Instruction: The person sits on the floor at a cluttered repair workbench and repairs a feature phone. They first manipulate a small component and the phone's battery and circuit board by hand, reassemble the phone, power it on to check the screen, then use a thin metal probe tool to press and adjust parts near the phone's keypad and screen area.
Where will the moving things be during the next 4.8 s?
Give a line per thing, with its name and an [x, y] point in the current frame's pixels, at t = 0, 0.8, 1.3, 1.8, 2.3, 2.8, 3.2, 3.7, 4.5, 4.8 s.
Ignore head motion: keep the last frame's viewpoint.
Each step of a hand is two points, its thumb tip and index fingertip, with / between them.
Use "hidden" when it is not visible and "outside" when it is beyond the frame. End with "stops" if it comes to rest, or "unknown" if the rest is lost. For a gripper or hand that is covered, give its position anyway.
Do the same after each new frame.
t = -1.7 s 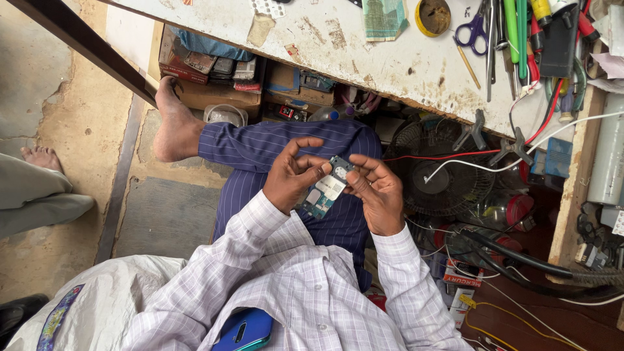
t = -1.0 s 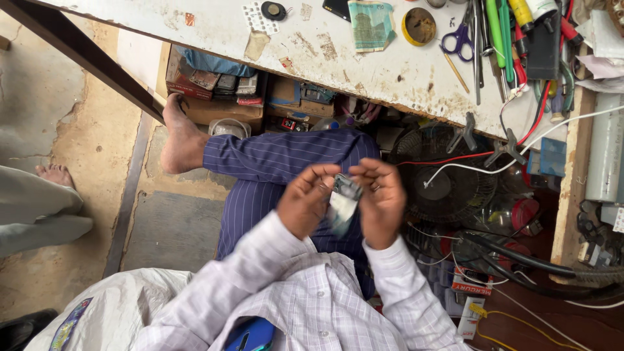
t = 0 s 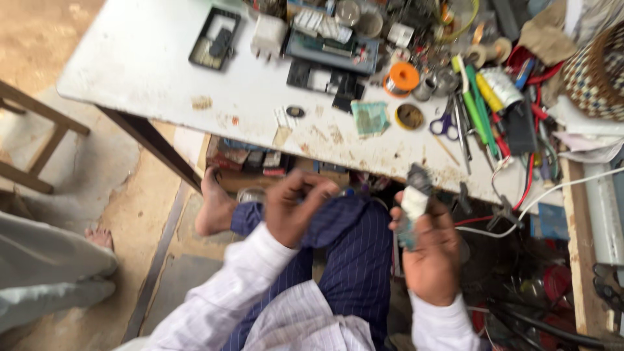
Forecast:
phone circuit board with screen: [413, 205] [427, 149] [391, 178] [360, 193] [349, 198] [335, 218] [314, 224] [295, 199] hidden hidden
black phone back frame: [320, 78] [331, 76] [347, 204] [338, 202] [346, 202] hidden hidden hidden hidden hidden
folded green banknote: [370, 118] [370, 118] [370, 118] [370, 118] [370, 118] [370, 118] outside [460, 19] stops
left hand: [329, 189]/[330, 183] [302, 94]/[310, 87] [335, 208]/[338, 194] [323, 202]/[320, 162] [334, 203]/[335, 160] [308, 205]/[322, 175] [293, 210]/[305, 183] [298, 213]/[295, 165] unknown
right hand: [424, 221]/[419, 197] [454, 149]/[423, 134] [421, 178]/[386, 166] [363, 215]/[372, 190] [342, 221]/[354, 192] [386, 129]/[382, 121] [473, 13]/[466, 10] [475, 205]/[482, 182] outside outside

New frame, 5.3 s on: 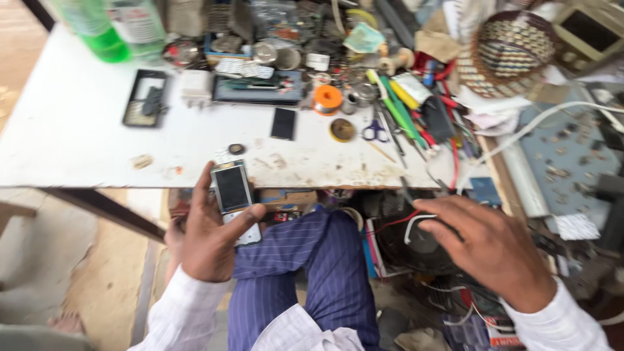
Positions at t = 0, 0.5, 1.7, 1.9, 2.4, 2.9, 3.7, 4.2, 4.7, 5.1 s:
phone circuit board with screen: [236, 200] [259, 204] [285, 169] [286, 169] [286, 169] [284, 135] [301, 128] stops
black phone back frame: hidden hidden [285, 169] [286, 169] [286, 169] [287, 134] hidden hidden hidden hidden
flat black phone battery: [284, 124] [285, 121] [288, 174] [285, 181] [284, 169] hidden hidden hidden hidden hidden
left hand: [259, 211]/[218, 163] [267, 221]/[242, 174] [261, 164]/[283, 158] [261, 165]/[284, 159] [261, 164]/[289, 152] [279, 144]/[283, 135] [300, 149]/[277, 97] [303, 150]/[280, 99] [303, 151]/[280, 102] [304, 153]/[285, 109]
right hand: [423, 225]/[421, 200] [312, 144]/[286, 128] [285, 183]/[291, 148] [282, 188]/[286, 155] [281, 188]/[287, 158] [293, 185]/[294, 138] [314, 147]/[310, 117] [317, 147]/[312, 120] stops

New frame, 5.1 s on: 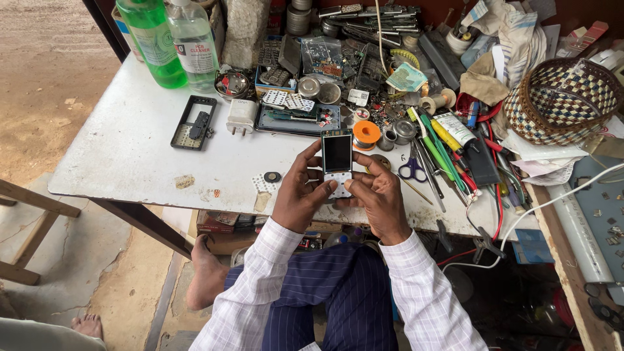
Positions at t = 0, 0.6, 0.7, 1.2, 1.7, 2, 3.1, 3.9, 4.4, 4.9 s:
phone circuit board with screen: [337, 164] [339, 163] [339, 163] [338, 164] [338, 164] [344, 163] [343, 213] [341, 202] stops
small oval black phone speaker: [272, 176] [272, 176] [272, 176] [272, 176] [272, 176] [272, 176] [274, 165] [280, 149] [285, 148] [285, 148]
left hand: [335, 185]/[321, 140] [337, 183]/[321, 139] [337, 184]/[321, 139] [335, 183]/[319, 138] [338, 182]/[314, 134] [329, 184]/[308, 136] [270, 160]/[262, 126] [281, 145]/[285, 139] [271, 137]/[273, 125] [264, 145]/[273, 123]
right hand: [349, 181]/[347, 154] [352, 181]/[351, 153] [352, 181]/[350, 153] [351, 181]/[348, 153] [343, 179]/[343, 161] [347, 178]/[351, 157] [343, 242]/[355, 208] [345, 231]/[356, 203] [353, 230]/[361, 206] [370, 238]/[374, 226]

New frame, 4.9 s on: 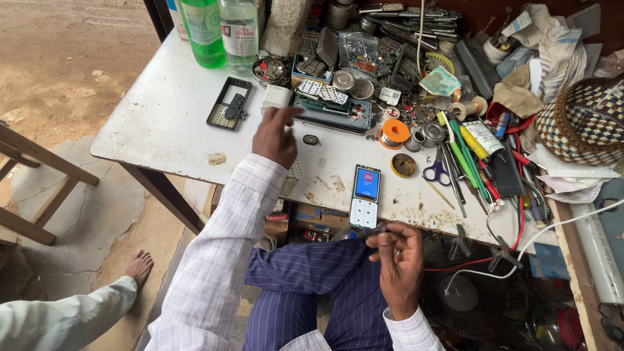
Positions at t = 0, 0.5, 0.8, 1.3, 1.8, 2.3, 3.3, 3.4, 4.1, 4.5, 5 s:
phone circuit board with screen: [366, 197] [366, 197] [366, 197] [366, 197] [366, 197] [366, 197] [362, 196] [362, 195] [360, 183] [349, 137] [352, 138]
left hand: [287, 135]/[299, 114] [300, 138]/[298, 128] [295, 132]/[296, 122] [293, 131]/[296, 130] [297, 133]/[300, 125] [316, 148]/[302, 152] [303, 269]/[293, 240] [303, 268]/[292, 242] [350, 206]/[336, 164] [343, 151]/[339, 128] [349, 150]/[347, 130]
right hand: [384, 236]/[388, 226] [382, 245]/[385, 236] [378, 249]/[382, 239] [345, 268]/[350, 255] [345, 267]/[350, 255] [335, 272]/[342, 242] [375, 219]/[379, 203] [371, 213]/[377, 198] [359, 208]/[383, 180] [349, 167]/[376, 133] [349, 172]/[367, 141]

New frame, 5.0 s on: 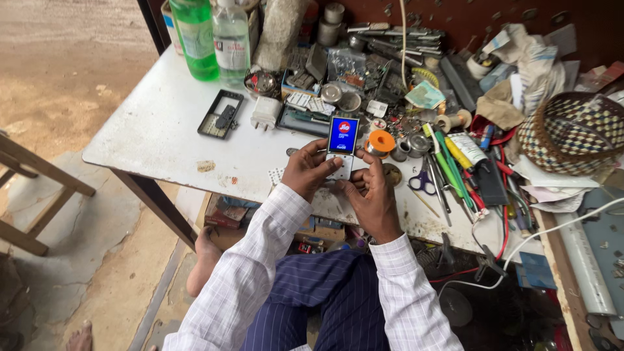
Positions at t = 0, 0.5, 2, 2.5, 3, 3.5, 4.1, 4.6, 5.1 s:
phone circuit board with screen: [340, 148] [343, 150] [344, 150] [352, 140] [355, 136] [356, 148] [353, 209] [346, 184] [342, 151]
left hand: [339, 161]/[338, 141] [342, 165]/[341, 144] [341, 165]/[342, 146] [354, 154]/[351, 128] [359, 151]/[356, 125] [355, 165]/[353, 145] [348, 215]/[346, 195] [341, 201]/[341, 180] [344, 168]/[342, 150]
right hand: [339, 182]/[356, 152] [338, 184]/[354, 157] [346, 171]/[351, 159] [351, 162]/[358, 147] [353, 159]/[361, 144] [354, 173]/[360, 160] [355, 233]/[364, 219] [349, 208]/[356, 197] [343, 177]/[351, 162]

